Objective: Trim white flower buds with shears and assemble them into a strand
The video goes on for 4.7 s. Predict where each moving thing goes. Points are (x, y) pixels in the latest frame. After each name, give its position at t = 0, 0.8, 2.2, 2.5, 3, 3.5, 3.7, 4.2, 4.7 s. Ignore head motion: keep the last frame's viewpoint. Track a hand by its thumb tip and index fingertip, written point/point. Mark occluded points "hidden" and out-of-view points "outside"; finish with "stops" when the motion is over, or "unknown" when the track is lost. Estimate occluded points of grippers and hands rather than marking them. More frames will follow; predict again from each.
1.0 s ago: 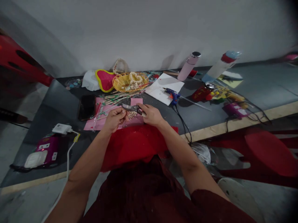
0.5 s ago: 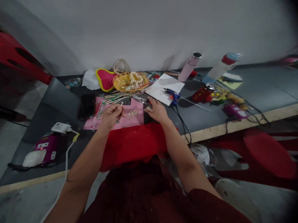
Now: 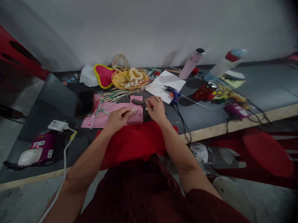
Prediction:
red-handled pruning shears: (144, 103) (147, 104) (147, 104) (147, 104) (147, 104) (146, 104) (145, 103) (147, 99) (154, 93)
thin white flower bud strand: (131, 111) (131, 111) (130, 110) (130, 111) (126, 110) (116, 106) (114, 106) (114, 109) (114, 109)
left hand: (130, 113)/(132, 110) (131, 114)/(134, 114) (131, 112)/(132, 110) (131, 112)/(133, 110) (130, 111)/(131, 111) (124, 106)/(124, 104) (123, 106)/(122, 103) (122, 104)/(120, 103) (123, 105)/(119, 104)
right hand: (146, 102)/(144, 102) (135, 110)/(135, 119) (134, 112)/(132, 113) (134, 112)/(133, 115) (134, 114)/(131, 115) (145, 110)/(148, 108) (146, 107)/(148, 108) (146, 104)/(147, 104) (148, 103)/(149, 101)

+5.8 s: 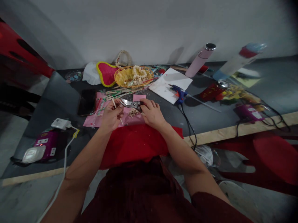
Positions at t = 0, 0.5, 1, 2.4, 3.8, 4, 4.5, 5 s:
red-handled pruning shears: (137, 105) (137, 105) (137, 105) (138, 107) (146, 103) (152, 107) stops
thin white flower bud strand: (116, 108) (116, 109) (116, 109) (116, 109) (122, 107) (124, 108) (128, 109) (130, 109)
left hand: (126, 106)/(120, 103) (126, 106)/(120, 104) (125, 106)/(120, 103) (126, 107)/(120, 105) (126, 107)/(128, 101) (127, 108)/(129, 103) (129, 109)/(132, 106) (130, 109)/(132, 107)
right hand: (143, 113)/(139, 108) (142, 112)/(139, 108) (142, 113)/(139, 108) (144, 113)/(138, 103) (148, 107)/(144, 105) (142, 112)/(138, 112) (135, 116)/(135, 113) (135, 115)/(135, 113)

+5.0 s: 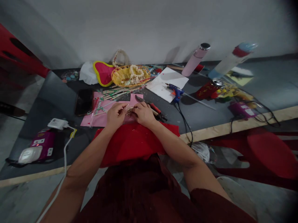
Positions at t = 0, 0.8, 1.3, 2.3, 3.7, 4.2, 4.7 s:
red-handled pruning shears: (149, 105) (149, 105) (144, 102) (149, 96) (134, 104) stops
thin white flower bud strand: (127, 108) (129, 108) (129, 109) (127, 108) (120, 106) stops
left hand: (127, 107)/(129, 106) (130, 109)/(132, 108) (129, 110)/(131, 109) (127, 109)/(130, 107) (122, 105)/(124, 109) stops
right hand: (133, 114)/(132, 112) (132, 109)/(132, 110) (143, 105)/(143, 104) (146, 102)/(148, 100) (143, 112)/(138, 106) stops

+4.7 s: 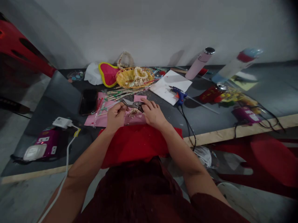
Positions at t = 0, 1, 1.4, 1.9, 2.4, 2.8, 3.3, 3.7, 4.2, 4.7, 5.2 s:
red-handled pruning shears: (138, 106) (138, 106) (142, 103) (156, 101) (157, 105) stops
thin white flower bud strand: (125, 107) (124, 107) (124, 105) (126, 104) (129, 107) (128, 107) (130, 107) (131, 108) (132, 108) (134, 109) (135, 110)
left hand: (126, 106)/(128, 111) (126, 106)/(128, 111) (125, 104)/(128, 105) (128, 106)/(130, 102) (129, 108)/(133, 105) (128, 108)/(130, 105) (129, 109)/(131, 107) (130, 110)/(132, 107) (131, 109)/(132, 107) (131, 111)/(134, 108) (135, 111)/(136, 111)
right hand: (145, 114)/(141, 108) (144, 114)/(139, 101) (146, 110)/(143, 99) (154, 107)/(156, 100) (139, 114)/(135, 112) (144, 111)/(139, 110) (142, 114)/(136, 111) (141, 112)/(138, 111) (139, 112)/(136, 111) stops

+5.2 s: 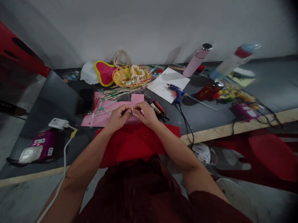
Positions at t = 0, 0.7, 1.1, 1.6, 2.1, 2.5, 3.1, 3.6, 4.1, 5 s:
red-handled pruning shears: (154, 103) (154, 103) (154, 103) (154, 103) (154, 103) (154, 103) (154, 103) (150, 101) (152, 102) (138, 102)
thin white flower bud strand: (132, 109) (132, 109) (132, 109) (132, 109) (133, 110) (133, 111) (133, 111) (130, 109) (127, 109) (119, 102)
left hand: (131, 110)/(133, 110) (131, 111)/(131, 110) (131, 111)/(130, 111) (131, 112)/(131, 111) (132, 113)/(131, 112) (132, 113)/(132, 113) (132, 113)/(131, 112) (130, 110)/(129, 110) (128, 109)/(129, 109) (120, 102)/(122, 102)
right hand: (134, 110)/(133, 109) (134, 111)/(133, 111) (134, 111)/(133, 111) (134, 111)/(133, 111) (134, 111)/(133, 112) (134, 112)/(133, 112) (134, 112)/(133, 112) (149, 102)/(146, 101) (154, 105)/(155, 106) (144, 113)/(139, 107)

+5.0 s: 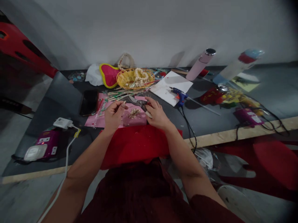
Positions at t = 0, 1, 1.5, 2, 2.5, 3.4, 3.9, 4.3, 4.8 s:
red-handled pruning shears: (142, 105) (139, 108) (138, 108) (137, 109) (138, 109) (143, 106) stops
left hand: (125, 104)/(126, 104) (128, 107)/(130, 111) stops
right hand: (147, 115)/(142, 109) (143, 116)/(143, 101) (143, 115)/(141, 105) (143, 116)/(141, 103) (142, 116)/(141, 104) (144, 114)/(144, 100) (145, 114)/(146, 100) (144, 113)/(145, 105) (144, 114)/(144, 102)

